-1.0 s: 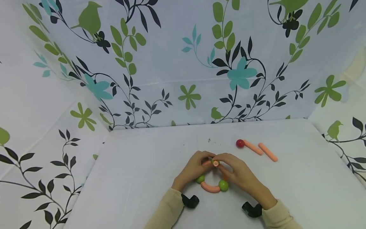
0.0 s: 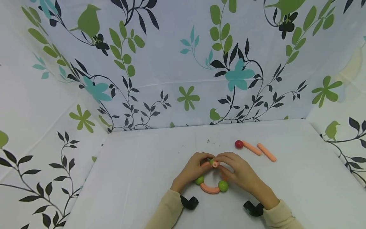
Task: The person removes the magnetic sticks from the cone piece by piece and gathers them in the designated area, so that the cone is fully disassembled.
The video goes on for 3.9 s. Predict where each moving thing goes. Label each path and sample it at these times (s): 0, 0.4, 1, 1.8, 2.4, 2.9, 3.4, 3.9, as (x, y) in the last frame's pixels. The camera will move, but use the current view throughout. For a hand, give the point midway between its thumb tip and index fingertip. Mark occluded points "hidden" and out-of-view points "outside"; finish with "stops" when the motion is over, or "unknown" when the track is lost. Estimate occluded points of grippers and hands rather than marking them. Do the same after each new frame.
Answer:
straight orange stick: (216, 165) (222, 159) (232, 156) (239, 157) stops
right hand: (214, 164) (218, 161) (229, 156) (235, 156) (219, 164) (215, 167) stops

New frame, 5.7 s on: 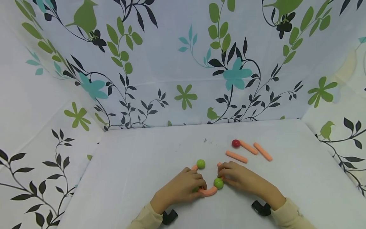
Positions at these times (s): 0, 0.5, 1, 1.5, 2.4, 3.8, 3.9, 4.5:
curved orange stick: (220, 167) (220, 164) (221, 163) (225, 158) (229, 156) stops
right hand: (218, 180) (218, 178) (220, 172) (225, 166) (226, 160) (210, 180) stops

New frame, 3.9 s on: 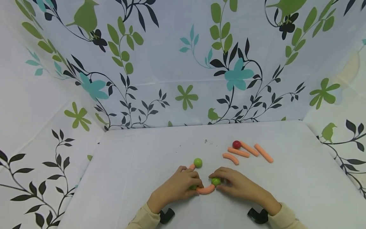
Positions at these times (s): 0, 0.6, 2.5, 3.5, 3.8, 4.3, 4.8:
green ball: (216, 181) (217, 181) (228, 164) (231, 160) stops
right hand: (210, 182) (209, 183) (222, 165) (226, 162) (227, 161) (226, 163) (213, 177)

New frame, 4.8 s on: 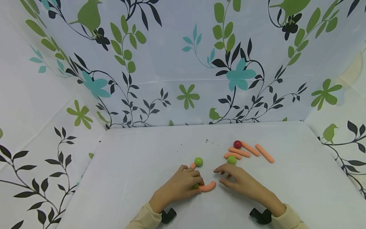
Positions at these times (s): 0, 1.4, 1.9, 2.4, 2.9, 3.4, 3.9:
curved orange stick: (208, 188) (208, 189) (209, 189) (220, 179) (228, 173) (235, 173) (238, 174)
green ball: (195, 186) (195, 185) (195, 185) (192, 182) stops
left hand: (199, 189) (200, 188) (199, 186) (193, 183) stops
right hand: (214, 176) (210, 188) (211, 188) (221, 179) (230, 174) (236, 173) (240, 170)

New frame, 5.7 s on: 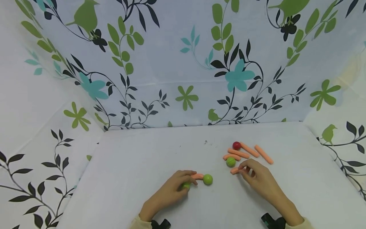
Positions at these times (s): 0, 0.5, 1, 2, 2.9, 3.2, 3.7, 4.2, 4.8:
green ball: (208, 179) (210, 188) (211, 190) (213, 193) (224, 178) (236, 168) (253, 161) (256, 165) (255, 166)
curved orange stick: (196, 176) (200, 182) (197, 188) (198, 193) stops
green ball: (186, 185) (188, 190) (189, 196) (190, 209) (191, 209) (190, 208) (189, 206) stops
left hand: (189, 185) (195, 187) (198, 188) (201, 191) (201, 192) (198, 194) (193, 198) (190, 201) (187, 204)
right hand: (235, 168) (213, 184) (207, 189) (206, 194) (217, 177) (229, 167) (247, 160) (250, 165) (249, 165)

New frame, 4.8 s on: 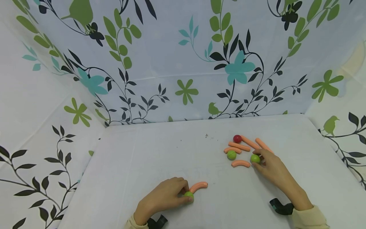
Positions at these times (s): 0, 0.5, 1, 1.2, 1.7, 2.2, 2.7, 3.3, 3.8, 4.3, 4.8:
curved orange stick: (198, 186) (201, 183) (204, 180) (205, 179) (212, 177) (220, 180) (221, 180) (221, 185) (222, 183) (227, 183) (251, 182)
green ball: (189, 197) (188, 186) (190, 181) (190, 180) (196, 180) (204, 180) (204, 178) (209, 176) (208, 174) (209, 170) (209, 165)
left hand: (188, 197) (188, 186) (191, 179) (191, 178) (197, 178) (204, 178) (204, 177) (210, 175) (209, 174) (209, 170) (209, 165)
right hand: (250, 159) (249, 157) (250, 156) (248, 158) (232, 169) (223, 176) (221, 179) (218, 180) (216, 180) (220, 180) (245, 177)

